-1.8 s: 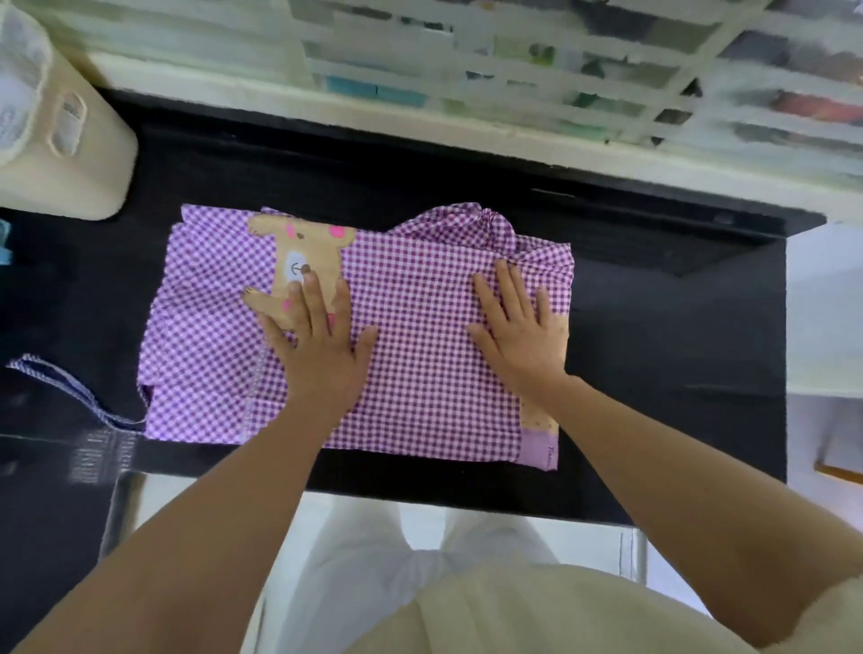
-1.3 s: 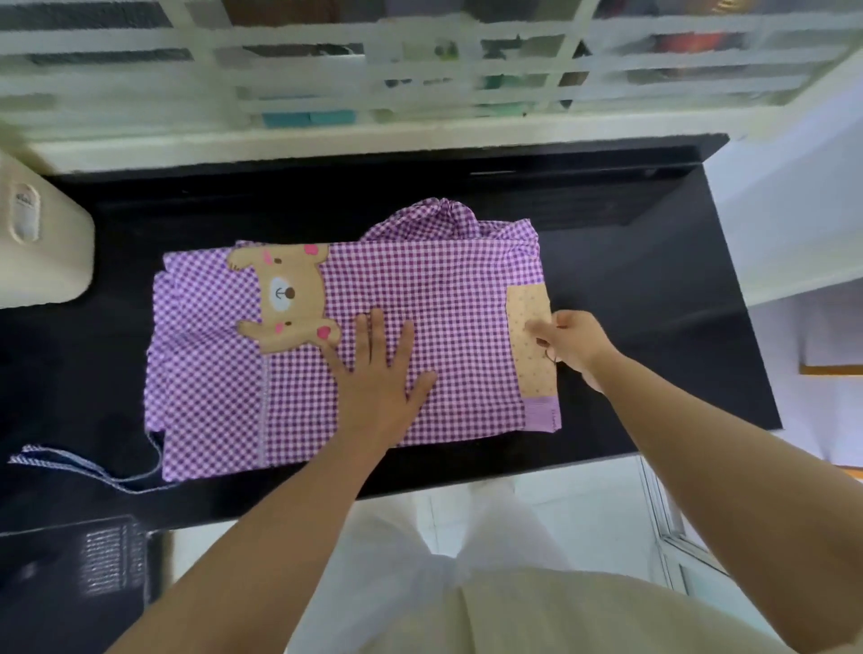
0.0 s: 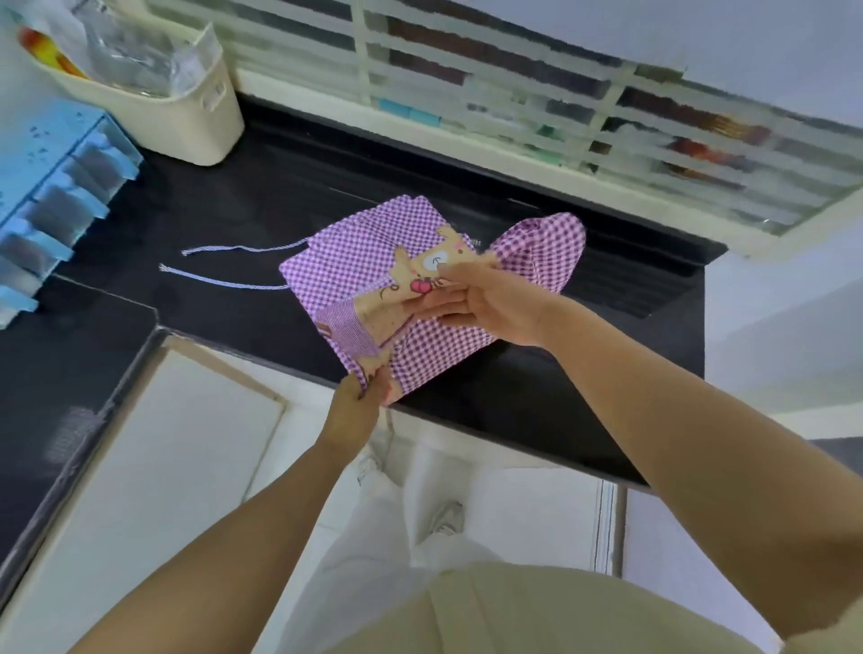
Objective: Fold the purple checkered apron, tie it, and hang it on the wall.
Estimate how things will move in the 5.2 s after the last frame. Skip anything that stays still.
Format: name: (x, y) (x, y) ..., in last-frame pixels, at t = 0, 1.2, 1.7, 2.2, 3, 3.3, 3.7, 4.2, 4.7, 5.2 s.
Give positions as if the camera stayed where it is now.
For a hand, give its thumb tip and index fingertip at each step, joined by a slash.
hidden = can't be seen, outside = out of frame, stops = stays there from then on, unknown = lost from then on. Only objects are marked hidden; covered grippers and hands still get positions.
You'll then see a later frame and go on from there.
purple checkered apron: (411, 294) (406, 287) (409, 280) (412, 282) (417, 279) (403, 281) (397, 270) (398, 282) (395, 278) (397, 293)
left hand: (384, 366)/(392, 380) (357, 329)/(358, 314) (365, 311)/(363, 299) (355, 312)/(361, 303) (364, 311)/(353, 299) (342, 319)/(331, 321) (360, 309)/(338, 290) (411, 375)/(393, 317) (375, 324)/(377, 325) (373, 342)/(354, 338)
right hand: (435, 275)/(413, 299) (456, 271)/(459, 262) (468, 248)/(456, 233) (491, 309)/(463, 289) (460, 239)/(456, 242) (443, 225)/(453, 222) (425, 263)/(413, 222) (439, 334)/(425, 298) (464, 295)/(465, 294) (461, 267)/(458, 276)

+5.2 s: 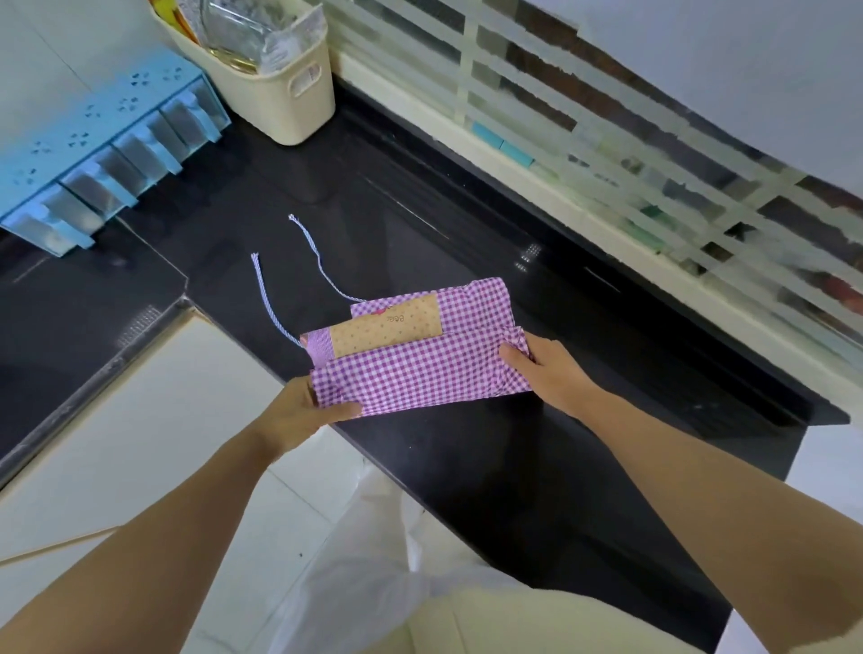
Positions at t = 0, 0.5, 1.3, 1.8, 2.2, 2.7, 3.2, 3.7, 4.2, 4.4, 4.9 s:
purple checkered apron: (418, 351) (415, 349) (432, 333) (423, 379) (411, 393) (399, 351) (396, 352) (400, 334) (402, 343) (386, 344) (363, 359)
left hand: (369, 402)/(358, 381) (344, 397)/(362, 380) (324, 371)/(333, 324) (392, 432)/(391, 428) (371, 453)/(388, 421) (327, 373)/(335, 381) (351, 376)/(342, 347) (334, 365)/(350, 361) (315, 392)/(367, 358) (325, 392)/(355, 372) (269, 430)/(355, 383)
right hand: (498, 346)/(494, 350) (492, 394)/(484, 366) (510, 372)/(509, 344) (421, 469)/(430, 451) (531, 434)/(471, 384) (486, 346)/(498, 363) (457, 324)/(473, 341) (361, 389)/(361, 361) (368, 435)/(390, 362) (344, 433)/(384, 357) (353, 417)/(357, 392)

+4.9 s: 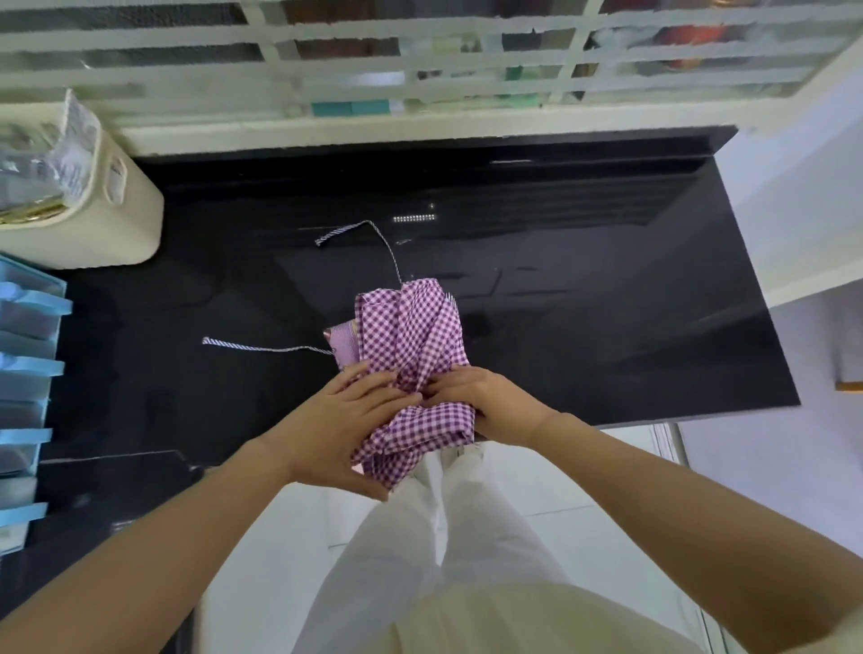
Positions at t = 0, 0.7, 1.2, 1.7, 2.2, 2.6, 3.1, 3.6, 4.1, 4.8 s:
purple checkered apron: (407, 371) (399, 356) (404, 353) (405, 353) (394, 354) (394, 347) (401, 331) (395, 331) (403, 346) (374, 317)
left hand: (396, 489)/(419, 393) (357, 379)/(371, 360) (376, 347)/(356, 350) (371, 331)/(358, 355) (436, 401)/(415, 344) (414, 375)/(409, 321) (392, 349)/(375, 334) (380, 330)/(351, 315) (391, 348)/(380, 308) (384, 282)/(383, 284)
right hand: (441, 420)/(424, 400) (434, 351)/(426, 348) (414, 326)/(434, 338) (427, 308)/(452, 344) (424, 313)/(448, 334) (428, 318)/(433, 284) (426, 344)/(422, 320) (404, 310)/(440, 288) (407, 333)/(425, 318) (388, 331)/(403, 282)

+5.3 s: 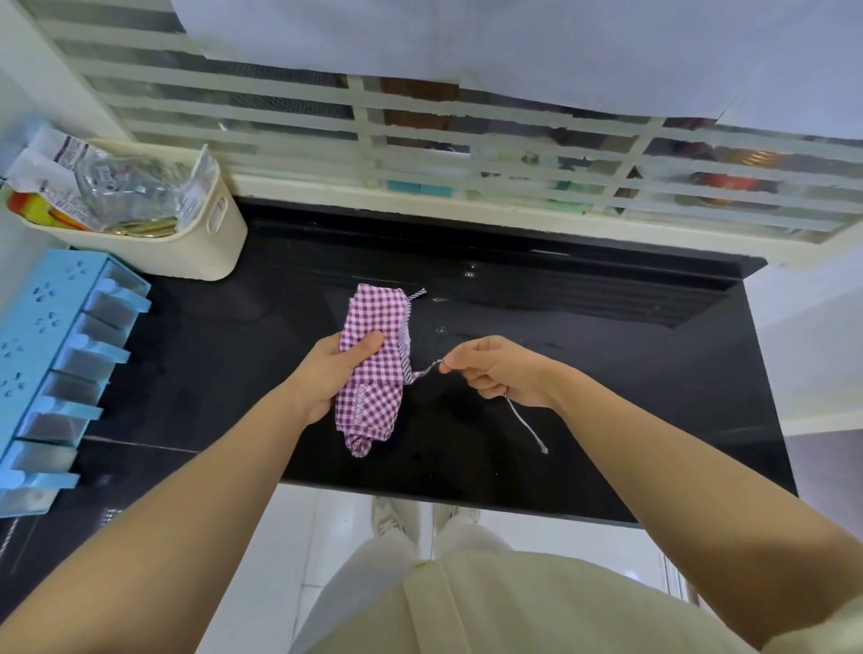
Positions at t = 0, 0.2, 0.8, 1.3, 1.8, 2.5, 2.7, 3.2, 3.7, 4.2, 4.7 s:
purple checkered apron: (375, 367) (401, 390) (415, 440) (394, 363) (418, 356) (446, 297) (449, 324) (434, 377) (433, 391) (420, 387) (414, 389)
left hand: (387, 334)/(387, 339) (420, 372)/(422, 367) (439, 449)/(423, 424) (408, 336)/(377, 308) (374, 326)/(411, 328) (428, 367)/(425, 381) (411, 330)/(401, 348) (405, 340)/(392, 361) (428, 381)/(426, 394) (419, 386)/(414, 398) (422, 391)/(415, 396)
right hand: (447, 364)/(444, 376) (450, 373)/(452, 385) (422, 357)/(435, 378) (410, 352)/(412, 368) (435, 338)/(450, 354) (466, 299)/(465, 310) (457, 326)/(458, 332) (448, 394)/(443, 361) (448, 404)/(420, 373) (435, 405)/(437, 401) (416, 404)/(438, 386)

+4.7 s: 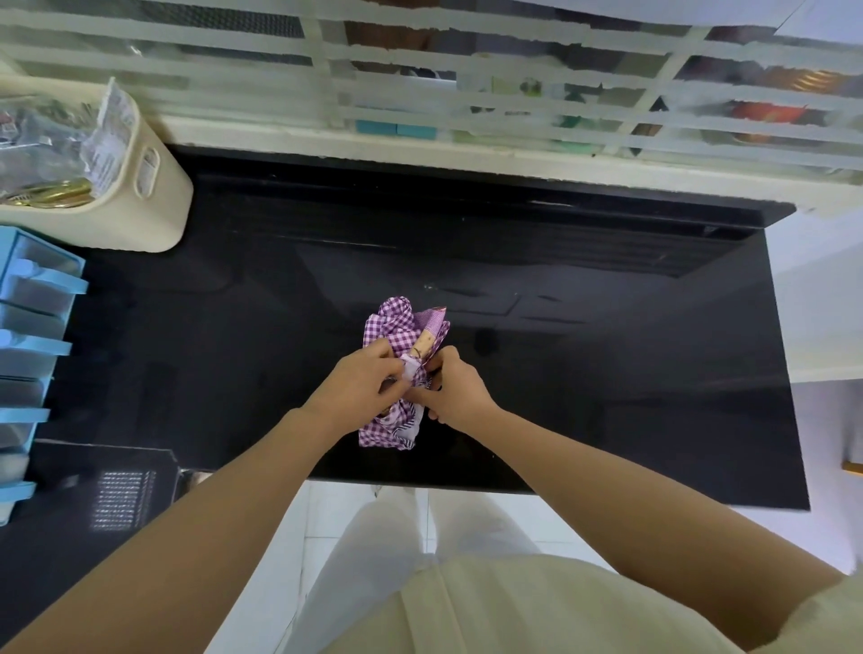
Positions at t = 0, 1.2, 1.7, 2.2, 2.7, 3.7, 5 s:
purple checkered apron: (401, 372) (385, 396) (389, 431) (388, 422) (391, 411) (350, 431) (336, 432)
left hand: (409, 376)/(402, 380) (399, 406)/(396, 407) (391, 399)/(390, 410) (393, 371)/(384, 389) (398, 359)/(397, 376) (369, 398)/(359, 408) (333, 416)/(321, 414)
right hand: (404, 388)/(427, 366) (415, 378)/(412, 393) (453, 350)/(456, 358) (438, 377)/(446, 378) (439, 381)/(449, 388) (351, 420)/(358, 416) (368, 424)/(356, 426)

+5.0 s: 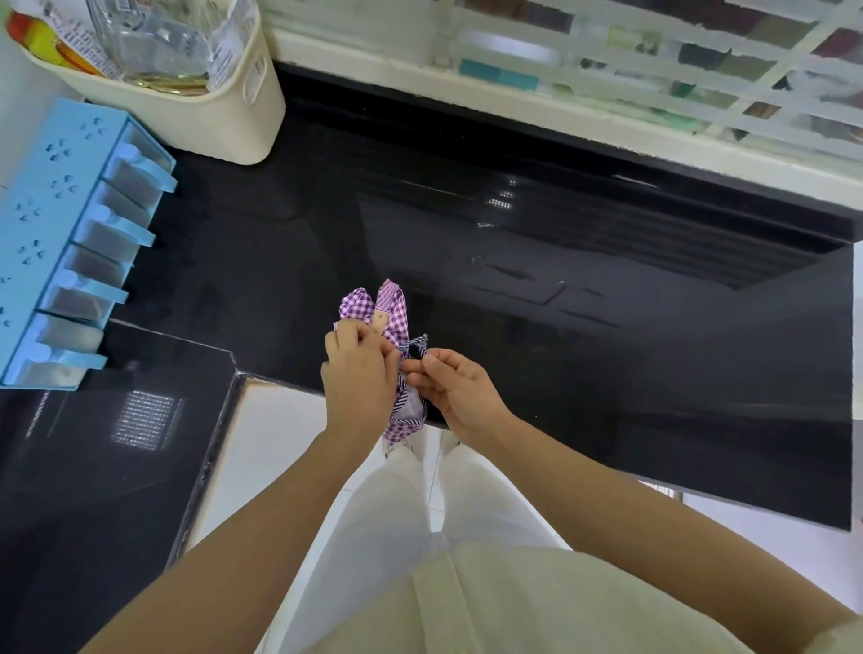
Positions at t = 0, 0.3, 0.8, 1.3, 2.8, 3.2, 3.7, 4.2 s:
purple checkered apron: (392, 361) (397, 364) (394, 361) (391, 362) (424, 341) (419, 341) stops
left hand: (392, 346)/(379, 343) (398, 360)/(387, 351) (396, 356)/(384, 352) (395, 357)/(384, 332) (414, 346)/(406, 347) (415, 341)/(405, 348) (426, 328)/(426, 327) (429, 337)/(425, 333)
right hand: (426, 358)/(413, 359) (406, 352)/(401, 353) (406, 347)/(403, 347) (402, 350)/(398, 352) (441, 343)/(437, 340) (447, 334)/(432, 339) (429, 336)/(424, 338) (442, 331)/(446, 324)

